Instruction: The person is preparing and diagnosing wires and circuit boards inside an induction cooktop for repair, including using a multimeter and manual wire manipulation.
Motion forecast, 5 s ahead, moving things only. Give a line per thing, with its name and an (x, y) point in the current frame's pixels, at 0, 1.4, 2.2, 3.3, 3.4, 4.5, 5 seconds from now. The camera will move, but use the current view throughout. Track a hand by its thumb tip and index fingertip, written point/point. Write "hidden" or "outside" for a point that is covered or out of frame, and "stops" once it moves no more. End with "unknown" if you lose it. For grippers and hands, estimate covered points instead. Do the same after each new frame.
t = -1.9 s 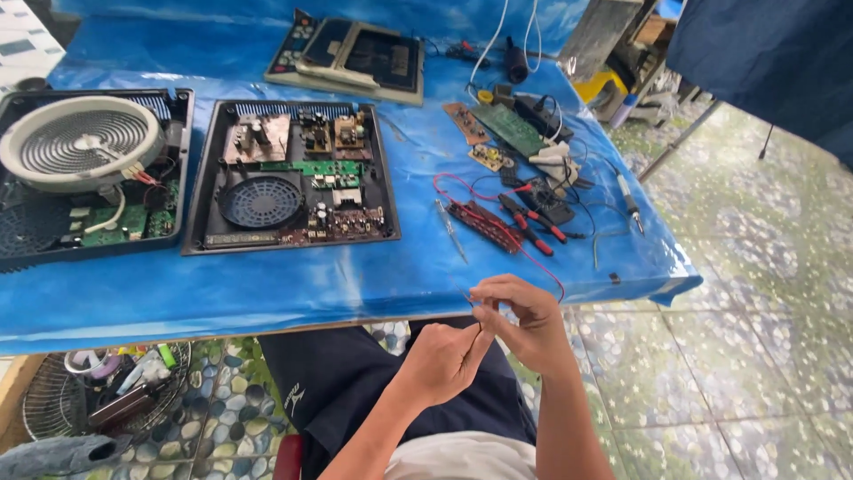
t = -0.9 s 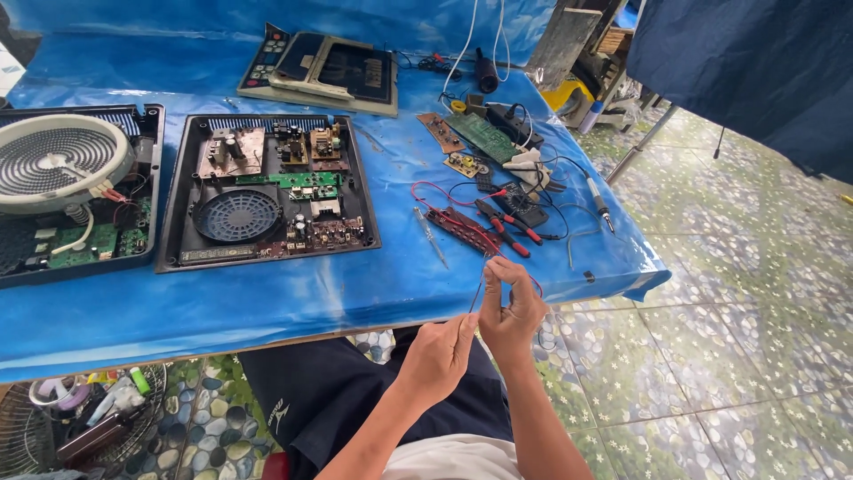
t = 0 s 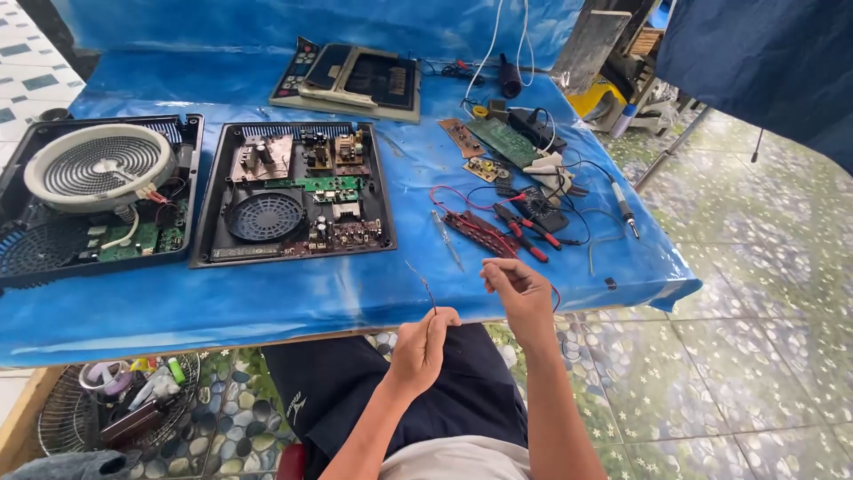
short thin dark red wire: (431, 292) (445, 299) (465, 291) hidden hidden hidden hidden
white cloth with yellow trim: (548, 171) (548, 171) (548, 171) (548, 171) (548, 171) (548, 171) (552, 146)
left hand: (439, 320)/(459, 321) (452, 320)/(474, 328) (456, 303)/(456, 339) (472, 330)/(455, 357) (473, 335)/(458, 361) unknown
right hand: (489, 267)/(481, 266) (469, 285)/(446, 286) (478, 280)/(470, 284) (578, 183)/(588, 177) (578, 176)/(586, 170) (569, 161)/(562, 154) (592, 124)/(590, 121)

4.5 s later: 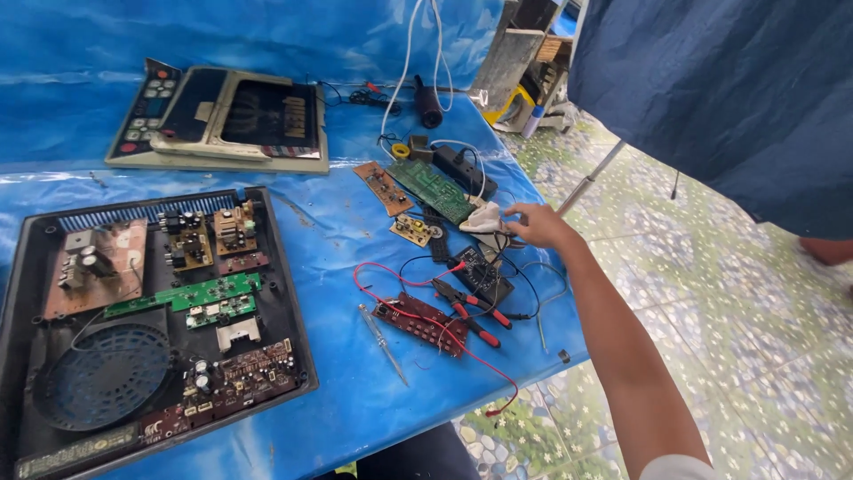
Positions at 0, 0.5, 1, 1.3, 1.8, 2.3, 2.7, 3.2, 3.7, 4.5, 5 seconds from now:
long red wire: hidden (529, 200) (532, 100) (467, 101) (522, 84) (447, 146) (390, 180) (406, 228) (437, 255) (343, 317) (400, 358)
white cloth with yellow trim: (482, 220) (491, 210) (491, 157) (430, 173) (362, 203) (325, 222) stops
right hand: (509, 225)/(501, 215) (531, 184)/(528, 181) (537, 80)/(538, 82) (465, 82)/(470, 81) (524, 36)/(526, 41) (442, 100)/(444, 111) (392, 145)/(392, 157) (398, 152)/(395, 164) (482, 125)/(481, 134) (411, 221)/(406, 204) (483, 218)/(482, 208)

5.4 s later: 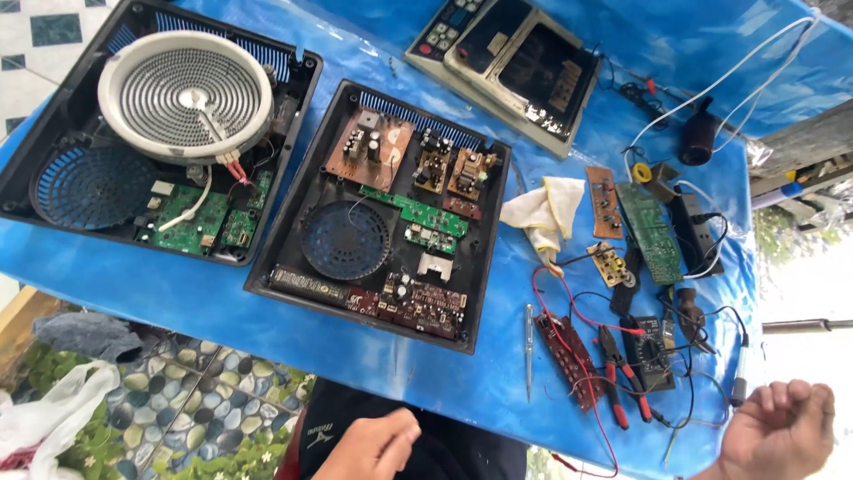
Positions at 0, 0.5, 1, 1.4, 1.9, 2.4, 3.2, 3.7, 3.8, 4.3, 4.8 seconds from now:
long red wire: (517, 399) (460, 403) (539, 411) (528, 394) (420, 436) (435, 401) (359, 424) (407, 393) (452, 396) (477, 408) (459, 414)
left hand: (413, 428)/(398, 453) (485, 435)/(476, 461) (495, 446)/(464, 470) (471, 431)/(450, 454) (382, 374)/(393, 406) (432, 408)/(409, 442) (465, 469)/outside (464, 474)/outside (449, 440)/(428, 466) (440, 380)/(441, 381) (457, 374)/(463, 355)
right hand: (804, 383)/(798, 394) (513, 392)/(510, 387) (619, 362)/(621, 358) (618, 358)/(620, 352) (443, 455)/(445, 466) (436, 442)/(427, 423) (464, 432)/(427, 437) (449, 401)/(439, 399) (456, 395)/(449, 387) (487, 369)/(494, 369) (463, 379)/(461, 373)

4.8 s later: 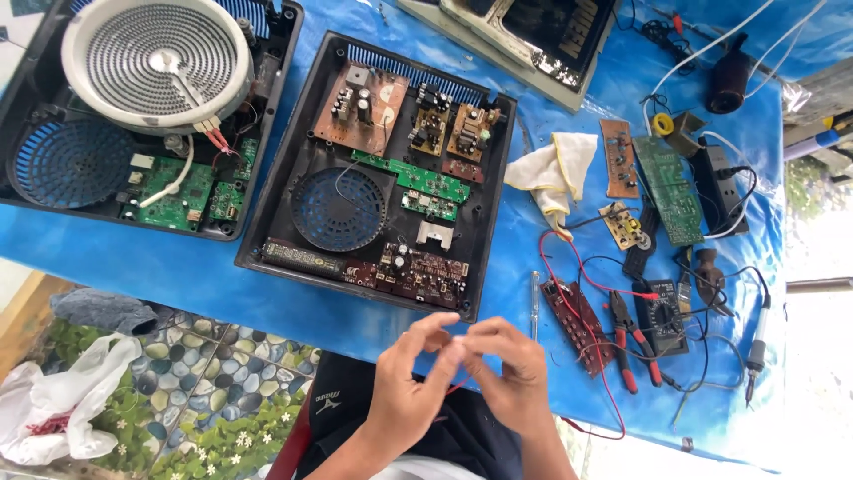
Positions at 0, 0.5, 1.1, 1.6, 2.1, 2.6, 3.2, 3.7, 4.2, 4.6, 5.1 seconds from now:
long red wire: (456, 387) (461, 410) (447, 427) (460, 419) (508, 396) (544, 387) (479, 356) (482, 423) (495, 409) (507, 389) (521, 282)
left hand: (453, 346)/(460, 327) (447, 356)/(431, 377) (439, 367)/(435, 384) (458, 378)/(464, 383) (480, 432)/(479, 440) (434, 399)/(433, 448) (418, 371)/(419, 397) (481, 437)/(440, 455) (409, 363)/(422, 401) (432, 340)/(446, 380) (447, 258)/(475, 295)
right hand: (461, 350)/(459, 344) (448, 364)/(450, 361) (449, 365)/(445, 358) (448, 356)/(447, 354) (537, 314)/(534, 318) (687, 314)/(681, 320) (569, 342)/(567, 353) (491, 359)/(487, 363) (537, 296)/(535, 290) (505, 248)/(490, 240) (504, 138)/(503, 141)

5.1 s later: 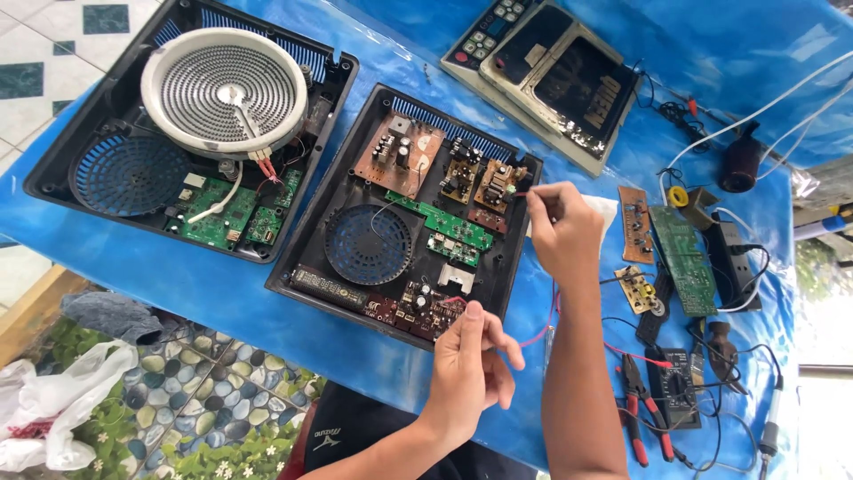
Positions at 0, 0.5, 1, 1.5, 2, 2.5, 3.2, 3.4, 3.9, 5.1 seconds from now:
long red wire: (541, 333) (536, 281) (534, 277) (536, 285) (530, 285) (535, 319) (519, 339) (503, 335) (514, 342) (497, 288)
left hand: (472, 303)/(497, 342) (481, 265)/(522, 288) (472, 258)/(508, 280) (464, 275)/(500, 295) (457, 292)/(494, 312) (461, 315)/(497, 342) (448, 362)/(482, 385) (425, 374)/(458, 389) (432, 363)/(458, 388) (469, 280)/(509, 285)
right hand: (533, 194)/(531, 197) (511, 165)/(510, 170) (513, 166)/(511, 171) (507, 174)/(506, 177) (501, 183)/(501, 184) (479, 211)/(477, 213) (487, 230)/(484, 227) (506, 221)/(507, 224) (504, 216)/(505, 220) (476, 138)/(478, 144)

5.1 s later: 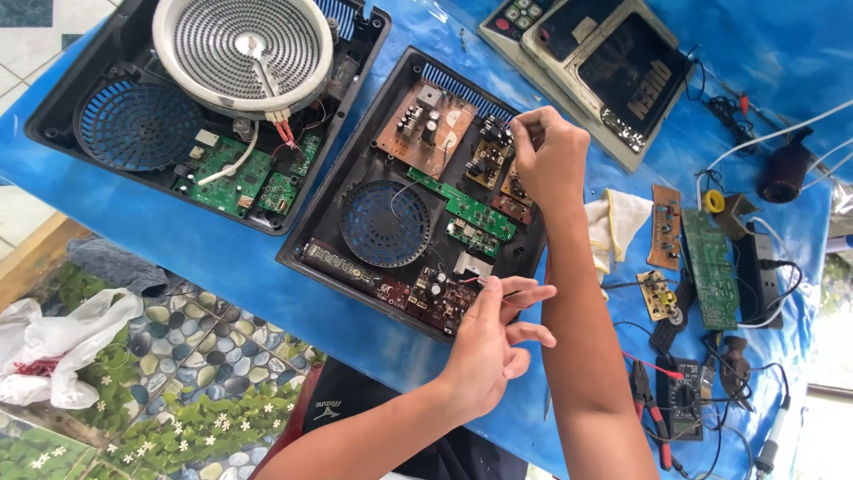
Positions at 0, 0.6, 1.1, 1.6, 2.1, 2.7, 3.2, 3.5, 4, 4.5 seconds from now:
long red wire: (520, 289) (527, 278) (525, 275) (526, 276) (530, 275) (536, 273) (543, 366) (555, 400) (532, 396) (544, 349)
left hand: (492, 279)/(535, 289) (500, 265)/(542, 272) (495, 262)/(538, 268) (492, 266)/(534, 272) (492, 268)/(535, 272) (489, 267)/(532, 270) (522, 287)/(534, 273) (536, 328)/(545, 318) (518, 339)/(522, 334) (502, 326)/(526, 340)
right hand: (514, 123)/(515, 130) (511, 123)/(516, 126) (508, 127)/(511, 129) (509, 131)/(509, 132) (511, 131)/(511, 130) (518, 130)/(514, 130) (531, 282)/(529, 283) (559, 321)/(554, 316) (539, 346)/(537, 344) (552, 198)/(550, 203)

